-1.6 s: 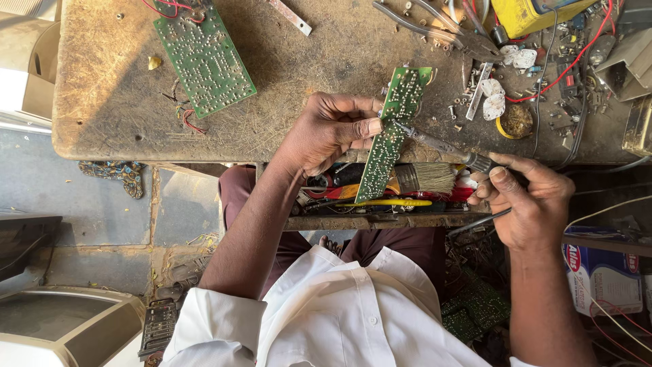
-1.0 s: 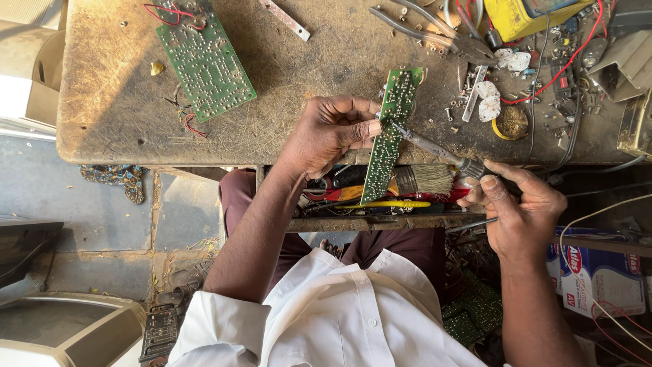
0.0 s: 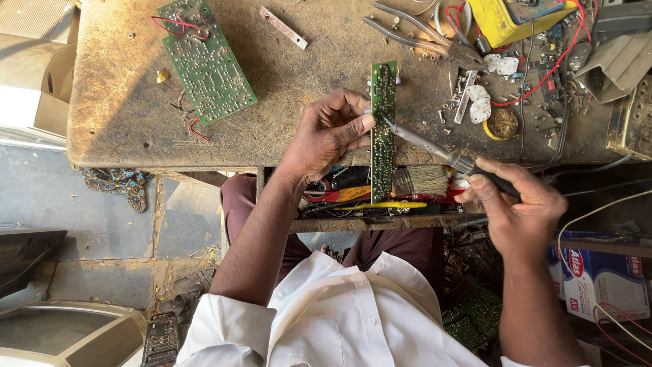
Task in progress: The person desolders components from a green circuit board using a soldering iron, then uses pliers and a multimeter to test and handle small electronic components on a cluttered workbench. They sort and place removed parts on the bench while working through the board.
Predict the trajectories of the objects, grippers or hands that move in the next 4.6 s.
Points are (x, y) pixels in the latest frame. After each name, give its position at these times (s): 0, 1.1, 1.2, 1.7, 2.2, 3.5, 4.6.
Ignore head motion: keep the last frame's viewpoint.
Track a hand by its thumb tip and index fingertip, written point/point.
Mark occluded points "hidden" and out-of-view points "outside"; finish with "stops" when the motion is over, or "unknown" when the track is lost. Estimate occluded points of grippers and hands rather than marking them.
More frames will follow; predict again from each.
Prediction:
soldering iron: (455, 161) (478, 166) (477, 167) (475, 167) (464, 177) (439, 187) (441, 181)
left hand: (369, 119)/(370, 112) (380, 92)/(395, 100) (380, 95)/(394, 102) (389, 100)/(400, 111) (390, 105)/(403, 109) (392, 108)/(403, 106) (384, 101)/(389, 108)
right hand: (475, 178)/(481, 162) (509, 187)/(507, 177) (507, 186)/(505, 176) (505, 186)/(501, 177) (484, 197)/(497, 189) (446, 217)/(461, 200) (449, 207)/(462, 194)

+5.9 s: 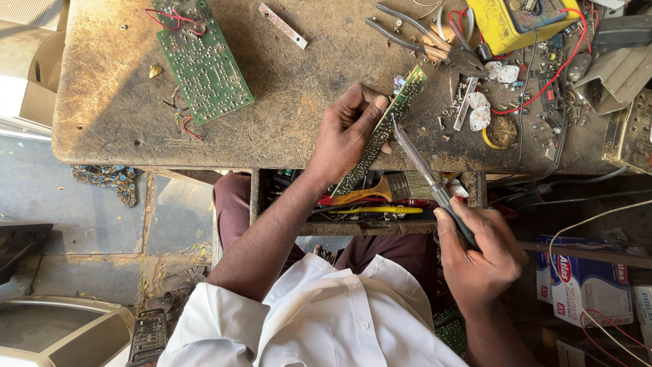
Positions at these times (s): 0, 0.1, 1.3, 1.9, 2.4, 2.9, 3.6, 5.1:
narrow green circuit board: (380, 134) (379, 134) (387, 133) (387, 135) (387, 139) (388, 140) (386, 138) (401, 137)
soldering iron: (435, 186) (438, 185) (454, 184) (455, 186) (451, 190) (452, 189) (467, 186) (594, 141)
small lavender capacitor: hidden hidden (389, 110) (391, 112) hidden hidden hidden (398, 84)
left hand: (382, 103)/(385, 111) (379, 105)/(385, 109) (383, 115)/(400, 103) (387, 117)/(401, 106) (387, 121)/(398, 115) (387, 124)/(399, 117) (379, 119)/(379, 115) (377, 112)/(395, 81)
right hand: (443, 211)/(457, 197) (445, 209)/(458, 197) (470, 210)/(478, 197) (469, 210)/(480, 199) (456, 213)/(469, 205) (457, 212)/(470, 201) (481, 212)/(494, 201) (389, 152)/(379, 149)

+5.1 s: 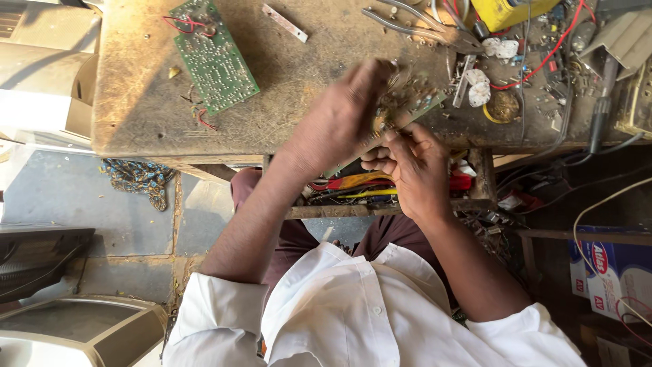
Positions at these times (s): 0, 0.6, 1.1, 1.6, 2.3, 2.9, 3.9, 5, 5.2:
narrow green circuit board: (397, 114) (342, 97) stops
yellow-handled paintbrush: (362, 179) (362, 179) (362, 179) (362, 179) (381, 171) (488, 176) (491, 198) (436, 197) (488, 187)
small lavender capacitor: (392, 64) (341, 122) (386, 151) (393, 153) (366, 147) (376, 140) hidden (397, 178) (395, 172)
left hand: (375, 94)/(388, 62) (334, 128)/(340, 115) (376, 158)/(377, 135) (381, 158)/(383, 142) (360, 155)/(365, 141) (363, 145)/(371, 134) (395, 180)/(408, 176) (382, 177)/(395, 176) (382, 176)/(394, 168)
right hand: (391, 134)/(382, 133) (378, 150)/(384, 122) (391, 164)/(394, 143) (390, 161)/(400, 148) (393, 184)/(389, 169) (494, 182)/(515, 176) (512, 212)/(543, 206) (435, 190)/(434, 183) (501, 198)/(521, 197)

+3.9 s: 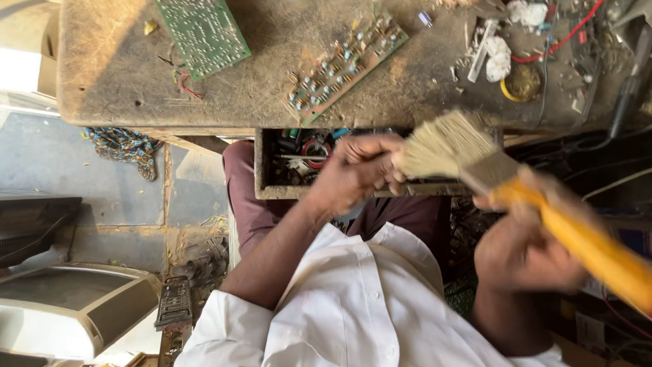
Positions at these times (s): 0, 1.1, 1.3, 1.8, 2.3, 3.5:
yellow-handled paintbrush: (509, 189) (442, 181) (503, 174) (460, 196) (443, 183) (397, 163)
small lavender capacitor: hidden (401, 159) (399, 152) (388, 135) (317, 99) hidden
left hand: (399, 161)/(412, 156) (385, 157)/(399, 157) (385, 156)/(398, 148) (379, 143)/(385, 129) (352, 124)/(361, 108) (294, 12)/outside
right hand: (525, 201)/(558, 195) (440, 172)/(440, 164) (513, 184)/(535, 185) (468, 211)/(494, 204) (431, 191)/(433, 177) (517, 82)/(573, 56)

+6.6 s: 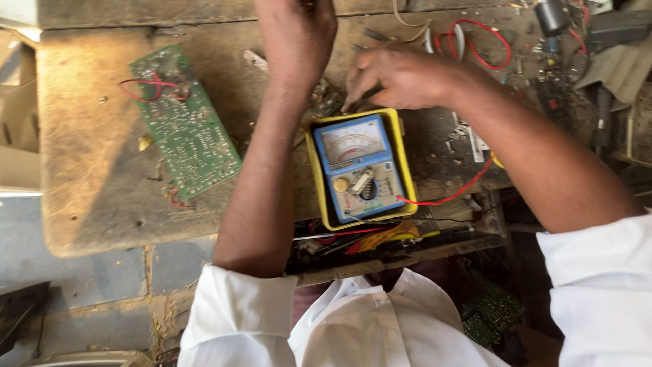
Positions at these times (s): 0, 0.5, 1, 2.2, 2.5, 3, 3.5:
red test lead: (464, 191) (464, 191) (465, 183) (425, 99) (408, 133) (480, 90) (487, 89)
right hand: (366, 103)/(331, 110) (397, 108)/(389, 90) (492, 152)/(513, 149) (394, 179)/(408, 139) (519, 54)/(466, 56) unknown

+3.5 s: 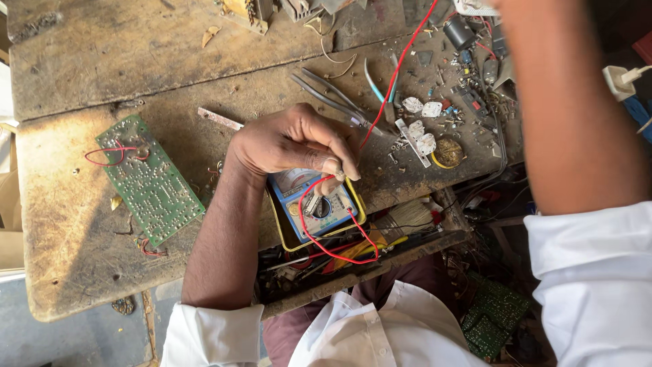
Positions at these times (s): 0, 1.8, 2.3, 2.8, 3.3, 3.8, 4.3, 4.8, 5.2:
red test lead: (382, 107) (429, 256) (446, 255) (455, 250) (447, 271) (498, 234) (385, 248) (369, 244) (376, 250)
black test lead: (330, 238) (330, 238) (330, 238) (396, 230) (414, 234) (506, 245) (400, 190) (333, 156) (344, 254)
left hand: (339, 172)/(351, 177) (354, 110)/(367, 91) unknown
right hand: outside (450, 175)/(441, 164) (477, 223)/(481, 216) (451, 209)/(447, 197) (479, 224)/(481, 226) (571, 218)/(604, 203) (418, 184)/(415, 174) (362, 165)/(380, 132) (375, 149)/(375, 131)

